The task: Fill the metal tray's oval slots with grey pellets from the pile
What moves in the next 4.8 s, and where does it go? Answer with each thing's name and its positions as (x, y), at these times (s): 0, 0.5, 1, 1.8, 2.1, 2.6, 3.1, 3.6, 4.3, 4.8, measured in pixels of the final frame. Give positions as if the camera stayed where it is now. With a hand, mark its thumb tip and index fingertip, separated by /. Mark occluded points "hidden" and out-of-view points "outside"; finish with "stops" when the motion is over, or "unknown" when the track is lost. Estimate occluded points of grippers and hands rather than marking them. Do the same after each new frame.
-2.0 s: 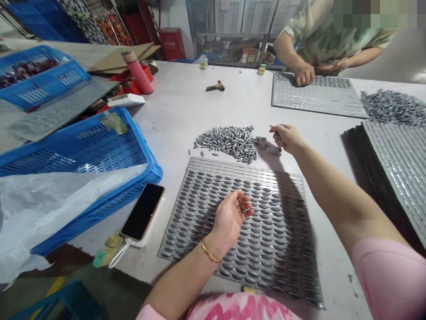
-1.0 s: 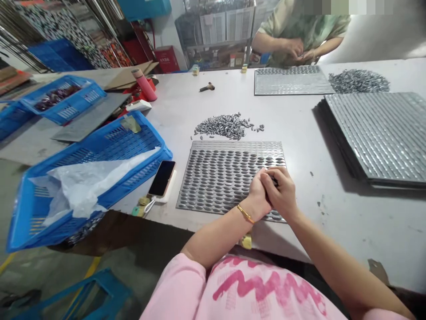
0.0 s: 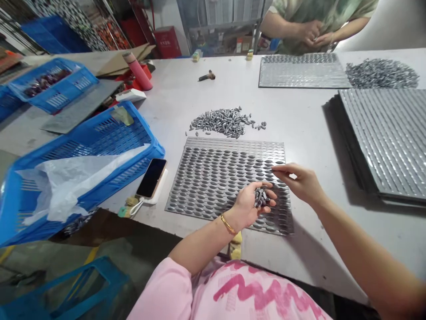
handful of grey pellets: (261, 196) (250, 188) (245, 187) (241, 183) (241, 182) (246, 185) (244, 184) (245, 184) (247, 188) (247, 187)
grey oval pellet: (272, 169) (250, 152) (251, 153) (250, 152) hidden hidden hidden hidden hidden hidden
grey oval pellet: hidden hidden hidden hidden (250, 173) (258, 156) (260, 156) hidden hidden hidden
left hand: (264, 186)/(270, 186) (255, 176)/(261, 176) (249, 177)/(256, 175) (246, 172)/(249, 173) (251, 175)/(250, 176) (248, 179)/(251, 176) (247, 177)/(250, 175) (246, 177)/(251, 172) (247, 178)/(250, 176) (252, 177)/(253, 179)
right hand: (275, 174)/(272, 171) (252, 152)/(251, 154) (253, 154)/(252, 157) (254, 154)/(250, 155) (253, 175)/(251, 175) (264, 155)/(260, 157) (262, 158)/(262, 160) (259, 162)/(253, 159) (268, 151)/(265, 151) (263, 151)/(262, 154)

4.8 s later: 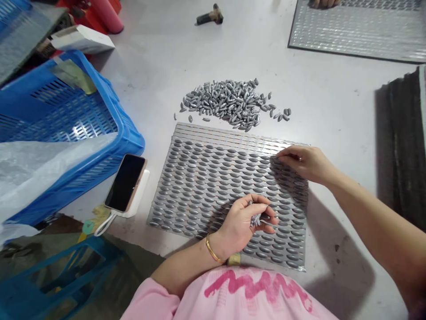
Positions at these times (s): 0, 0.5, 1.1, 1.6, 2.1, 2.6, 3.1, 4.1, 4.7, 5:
grey oval pellet: hidden hidden hidden (277, 198) (288, 161) (286, 164) (285, 163) (286, 165) hidden hidden
left hand: (267, 206)/(268, 205) (270, 204)/(268, 203) (265, 200)/(264, 200) (262, 197)/(267, 201) (267, 207)/(266, 204) (275, 208)/(274, 204) (275, 207)/(272, 201) (270, 204)/(270, 203) (272, 204)/(263, 206) (268, 200)/(264, 207)
right hand: (281, 157)/(278, 160) (281, 157)/(278, 160) (282, 165)/(279, 163) (286, 202)/(280, 193) (296, 162)/(290, 163) (294, 164)/(289, 165) (292, 166)/(286, 166) (290, 168)/(289, 171) (278, 212)/(269, 209) (283, 208)/(276, 204)

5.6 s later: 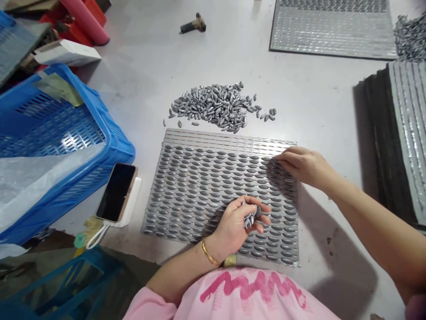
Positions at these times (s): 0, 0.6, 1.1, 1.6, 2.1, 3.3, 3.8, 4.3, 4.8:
grey oval pellet: hidden hidden (258, 207) (290, 165) (287, 164) hidden hidden hidden hidden
grey oval pellet: hidden hidden hidden hidden hidden hidden (260, 203) (289, 161) (288, 160)
left hand: (257, 209)/(259, 207) (262, 205)/(254, 207) (260, 202)/(253, 209) (261, 213)/(262, 205) (262, 204)/(259, 204) (255, 200)/(250, 203) (262, 206)/(258, 206) (260, 210)/(260, 208) (254, 205)/(260, 202)
right hand: (282, 161)/(275, 161) (286, 161)/(276, 160) (266, 214)/(257, 211) (295, 166)/(294, 165) (294, 164)/(288, 166) (261, 215)/(255, 206) (271, 212)/(260, 208) (297, 162)/(291, 163) (297, 163)/(289, 163)

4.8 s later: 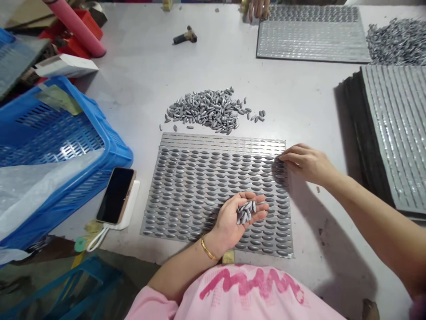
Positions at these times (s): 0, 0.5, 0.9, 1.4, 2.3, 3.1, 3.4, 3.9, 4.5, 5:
handful of grey pellets: (246, 212) (235, 210) (195, 226) (153, 198) (146, 193) (145, 194) (149, 193) (149, 193) (145, 198) (152, 194)
grey oval pellet: hidden hidden (205, 209) (169, 164) (168, 152) hidden hidden hidden hidden hidden
grey oval pellet: hidden hidden hidden hidden hidden (150, 178) (166, 149) (165, 148) hidden hidden
grey oval pellet: hidden hidden hidden hidden hidden hidden hidden hidden (149, 180) (165, 162)
left hand: (247, 201)/(253, 198) (235, 193)/(242, 189) (201, 213)/(204, 210) (149, 187)/(153, 181) (145, 182)/(149, 178) (146, 182)/(150, 175) (146, 185)/(145, 180) (141, 180)/(148, 179) (139, 182)/(155, 183) (150, 182)/(156, 178)
right hand: (287, 160)/(279, 161) (248, 207)/(238, 200) (210, 209)/(205, 207) (170, 168)/(170, 167) (169, 152)/(169, 154) (152, 178)/(158, 175) (167, 148)/(169, 149) (166, 149)/(167, 149) (151, 182)/(153, 180) (166, 164)/(167, 164)

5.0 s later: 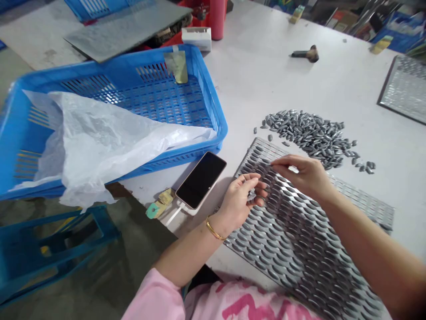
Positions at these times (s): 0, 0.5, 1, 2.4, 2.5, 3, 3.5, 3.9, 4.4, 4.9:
handful of grey pellets: (251, 193) (250, 194) (248, 193) (249, 192) (250, 192) (250, 194) (252, 196) (253, 194) (256, 197) (243, 186)
grey oval pellet: (271, 165) (265, 155) (266, 156) hidden hidden hidden hidden hidden hidden hidden
grey oval pellet: hidden hidden hidden (265, 186) (267, 185) (269, 152) (269, 151) (268, 152) hidden hidden
grey oval pellet: hidden hidden hidden hidden hidden hidden hidden hidden (261, 181) (286, 162)
left hand: (259, 181)/(258, 178) (251, 178)/(257, 179) (251, 179)/(255, 179) (269, 186)/(262, 187) (267, 184)/(263, 183) (255, 184)/(256, 179) (256, 185)/(256, 180) (255, 180)/(261, 180) (263, 182)/(261, 179) (246, 177)/(252, 172)
right hand: (274, 168)/(270, 168) (269, 158)/(264, 157) (269, 158)/(267, 160) (269, 190)/(266, 189) (271, 186)/(269, 186) (271, 153)/(267, 155) (272, 155)/(267, 155) (272, 154)/(265, 154) (262, 184)/(259, 184) (287, 166)/(287, 165)

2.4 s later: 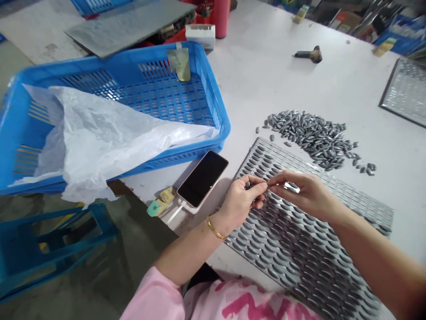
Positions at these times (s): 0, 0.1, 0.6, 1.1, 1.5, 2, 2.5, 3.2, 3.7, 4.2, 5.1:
handful of grey pellets: (251, 191) (253, 191) (252, 193) (254, 196) (255, 193) (258, 196) (245, 185) (255, 191) (257, 194) stops
grey oval pellet: (268, 185) (269, 184) (271, 152) (271, 151) (269, 152) hidden hidden hidden hidden hidden hidden
grey oval pellet: hidden hidden hidden hidden hidden (263, 180) (288, 162) (278, 161) hidden hidden hidden
grey oval pellet: hidden hidden hidden hidden hidden hidden hidden hidden hidden (271, 181) (282, 158)
left hand: (271, 186)/(264, 187) (269, 183)/(265, 183) (257, 184)/(258, 178) (259, 185)/(259, 179) (258, 180)/(263, 180) (265, 182)/(264, 178) (248, 176)/(254, 171) (266, 184)/(267, 179) (266, 187)/(270, 180) (267, 189)/(265, 179) (263, 193)/(263, 182)
right hand: (271, 189)/(268, 188) (273, 185)/(271, 185) (273, 153)/(269, 155) (274, 154)/(268, 154) (274, 154)/(267, 154) (265, 183)/(261, 183) (289, 165)/(289, 165) (282, 164)/(275, 163) (284, 165)/(277, 163) (278, 184)/(273, 179) (285, 161)/(277, 158)

